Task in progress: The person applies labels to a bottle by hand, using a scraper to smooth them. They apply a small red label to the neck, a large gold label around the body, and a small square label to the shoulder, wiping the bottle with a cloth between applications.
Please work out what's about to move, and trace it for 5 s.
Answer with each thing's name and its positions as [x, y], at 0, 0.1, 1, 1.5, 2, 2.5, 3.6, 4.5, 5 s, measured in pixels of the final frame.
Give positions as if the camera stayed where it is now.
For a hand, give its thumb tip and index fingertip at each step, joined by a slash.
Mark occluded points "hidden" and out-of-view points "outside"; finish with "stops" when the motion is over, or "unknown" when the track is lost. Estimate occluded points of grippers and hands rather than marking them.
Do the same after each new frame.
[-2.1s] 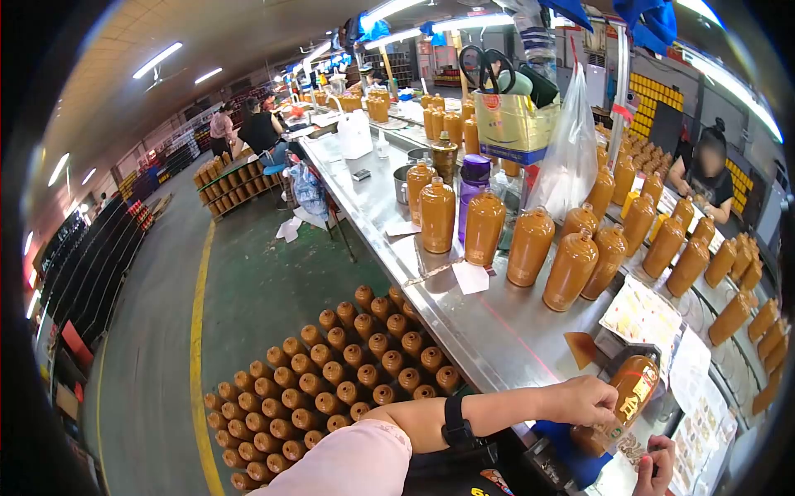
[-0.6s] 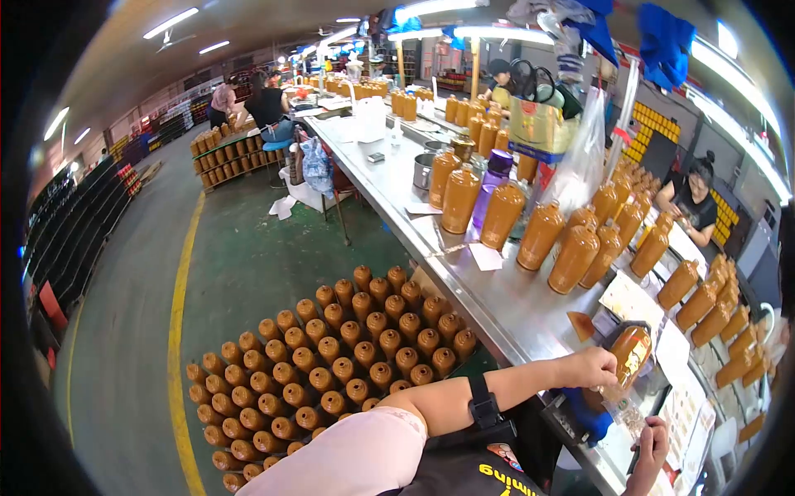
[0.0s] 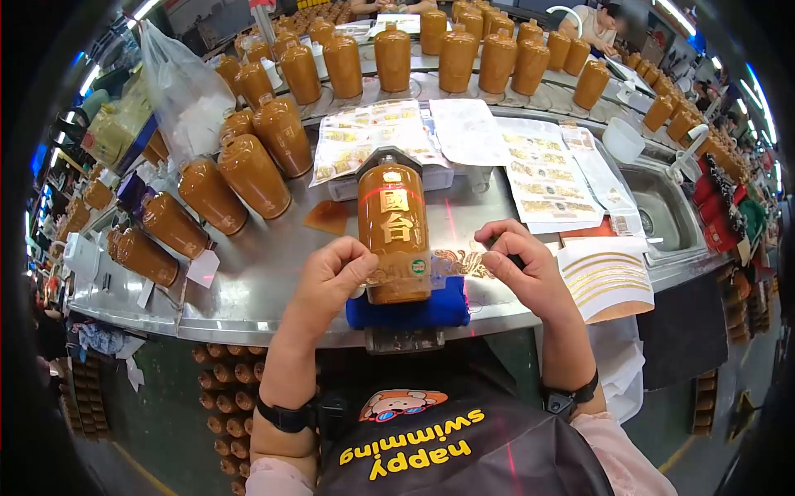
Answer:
wide gold label with green emblem: [429, 265] [420, 264] [406, 264] [411, 262] [411, 261] [409, 260] [409, 260] [407, 260] [415, 249]
dark green scraper: [512, 257] [505, 253] [492, 255] [496, 254] [494, 254] [493, 254] [485, 252] [484, 251] [506, 239]
left hand: [375, 260]/[372, 267] [370, 259]/[366, 268] [355, 255]/[352, 266] [364, 250]/[361, 261] [364, 250]/[361, 261] [363, 249]/[360, 260] [366, 248]/[364, 260] [360, 252]/[356, 264] [355, 243]/[352, 255]
right hand: [486, 262]/[495, 269] [479, 257]/[489, 265] [466, 259]/[476, 269] [469, 255]/[477, 262] [467, 255]/[475, 262] [465, 257]/[474, 263] [460, 257]/[470, 260] [457, 255]/[466, 257] [477, 240]/[491, 248]

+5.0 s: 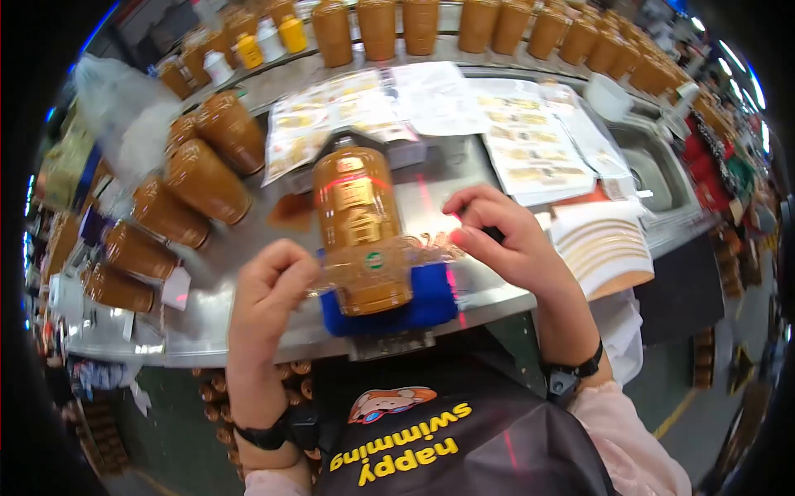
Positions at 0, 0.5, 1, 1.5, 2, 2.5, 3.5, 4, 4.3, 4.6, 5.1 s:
wide gold label with green emblem: [383, 258] [634, 164] [640, 189] [645, 195] [509, 165] [414, 304] [389, 268] stops
dark green scraper: [492, 233] hidden hidden hidden hidden [495, 239] [485, 246] stops
left hand: [312, 261]/[311, 274] [382, 315]/[317, 239] [370, 303]/[302, 246] [381, 300]/[315, 248] [331, 315]/[281, 210] [333, 296]/[342, 287] [345, 270]/[340, 280] stops
right hand: [456, 237]/[474, 244] [649, 162]/[653, 164] [655, 199]/[658, 192] [642, 173]/[647, 172] [559, 126]/[590, 123] [449, 253]/[472, 250] [450, 248]/[464, 253] [449, 247]/[459, 252] stops

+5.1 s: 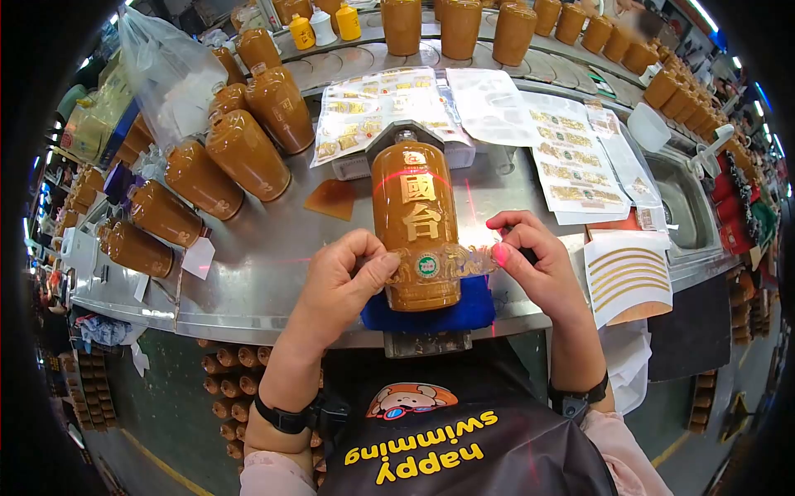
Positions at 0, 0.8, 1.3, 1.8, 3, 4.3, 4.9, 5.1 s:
wide gold label with green emblem: [435, 264] [424, 265] [424, 265] [423, 266] [425, 262] [417, 261] stops
dark green scraper: [527, 255] [481, 271] [481, 269] [488, 270] [478, 283] [474, 295] stops
left hand: [393, 260]/[382, 270] [406, 279]/[371, 226] [428, 285]/[372, 217] [428, 316]/[370, 227] [417, 308]/[386, 246] [381, 284]/[376, 275] [377, 267]/[375, 271] [373, 266]/[371, 269]
right hand: [495, 252]/[502, 259] [449, 288]/[468, 256] [452, 285]/[467, 256] [452, 301]/[465, 243] [454, 311]/[442, 259] [458, 302]/[451, 257] stops

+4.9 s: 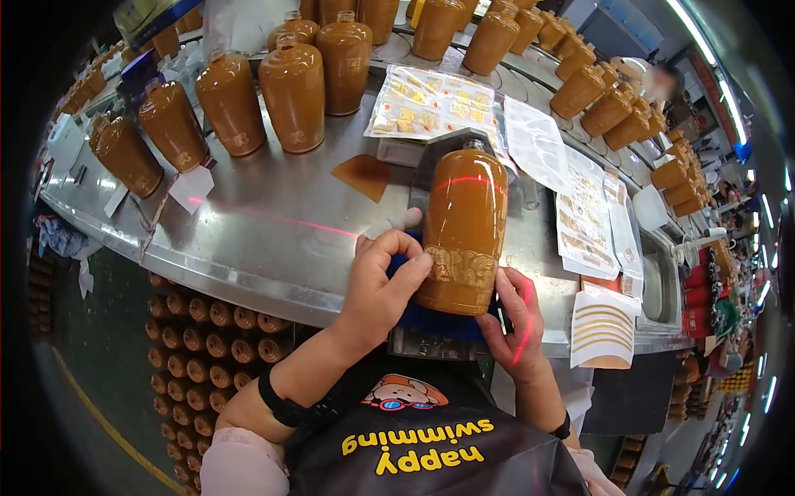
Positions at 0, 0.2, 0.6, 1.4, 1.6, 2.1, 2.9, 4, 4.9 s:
wide gold label with green emblem: [461, 267] [460, 265] [473, 269] [459, 269] [465, 270] [469, 270] [466, 269] [460, 265] [437, 259]
dark green scraper: [503, 316] [503, 315] [503, 313] [530, 286] [536, 286] [527, 288] [513, 291] [540, 226] [485, 263]
left hand: [424, 260]/[417, 263] [423, 258]/[416, 261] [460, 328]/[458, 269] [459, 317]/[431, 227] [463, 319]/[428, 223] [459, 319]/[424, 224] [462, 318]/[434, 231] [448, 311]/[420, 220] [447, 307]/[416, 211]
right hand: [479, 315]/[496, 270] [478, 315]/[495, 271] [478, 316]/[495, 273] [493, 316]/[511, 276] [500, 298]/[520, 254] [489, 316]/[507, 270] [525, 273]/[525, 258] [534, 229]/[543, 213] [491, 258]/[496, 246]

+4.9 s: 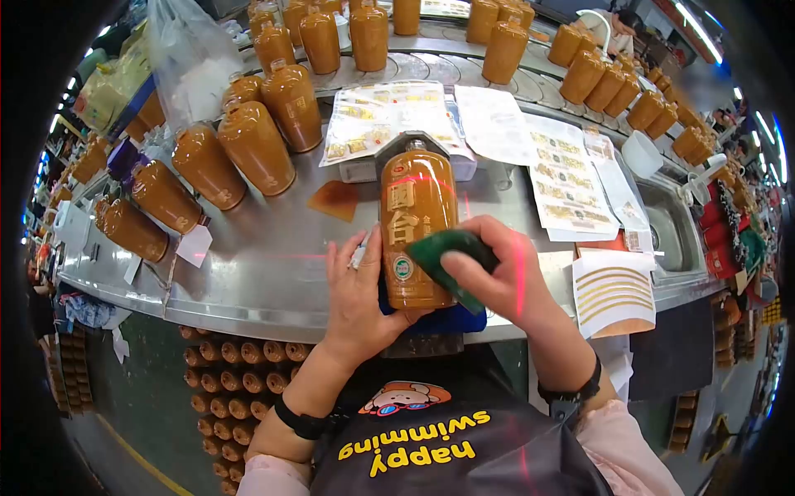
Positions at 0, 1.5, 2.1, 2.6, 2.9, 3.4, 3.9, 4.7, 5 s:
brown ceramic bottle with gold characters: [419, 227] [421, 231] [419, 229] [418, 231] [416, 232] [419, 231] [419, 237] [433, 240] [431, 240]
wide gold label with green emblem: [407, 267] [418, 269] [416, 263] [421, 266] [423, 260] [417, 266] [425, 273] [420, 267] [418, 266]
dark green scraper: [447, 262] [457, 244] [428, 298] [434, 342] [447, 286] [471, 282] [481, 286] hidden hidden
thin curved gold strip label: [615, 301] [615, 301] [615, 301] [615, 301] [615, 301] [615, 301] [615, 301] [604, 309] [593, 309]
left hand: [431, 310]/[376, 226] [432, 311]/[378, 231] [426, 305]/[377, 233] [427, 311]/[371, 234] [431, 311]/[376, 232] [422, 315]/[375, 240] [424, 326]/[379, 250] [390, 303]/[371, 239] [390, 306]/[373, 242]
right hand: [452, 255]/[456, 243] [459, 244]/[458, 222] [448, 311]/[434, 286] [443, 339]/[425, 315] [448, 300]/[440, 270] [465, 294]/[465, 272] [481, 274]/[486, 264] [625, 317]/[618, 299] [615, 328]/[613, 314]

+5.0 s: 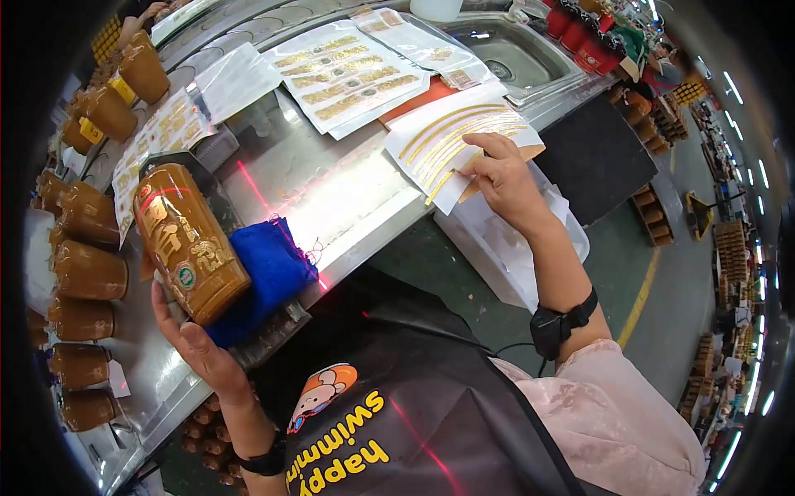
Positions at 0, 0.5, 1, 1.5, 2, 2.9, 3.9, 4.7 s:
brown ceramic bottle with gold characters: [188, 242] [187, 241] [146, 269] [151, 266] [168, 253] stops
wide gold label with green emblem: [194, 272] [200, 260] [165, 290] [171, 287] [188, 277] stops
dark green scraper: hidden hidden hidden [230, 290] [245, 271] stops
thin curved gold strip label: [455, 169] [441, 180] [161, 352] [167, 336] [186, 325] [192, 321] [192, 323] [196, 317]
left hand: [178, 329]/[159, 280] [212, 309]/[154, 287] [188, 340]/[177, 301] [196, 330]/[194, 322] [193, 323]/[197, 321] [193, 314]/[170, 288] [186, 322]/[173, 299] [232, 344]/[223, 343]
right hand: [481, 172]/[465, 160] [459, 175]/[460, 170] [221, 324]/[215, 316] [211, 318]/[213, 304] [224, 291]/[230, 281] [236, 285]/[241, 274] [226, 297]/[241, 274] [235, 300]/[247, 279]

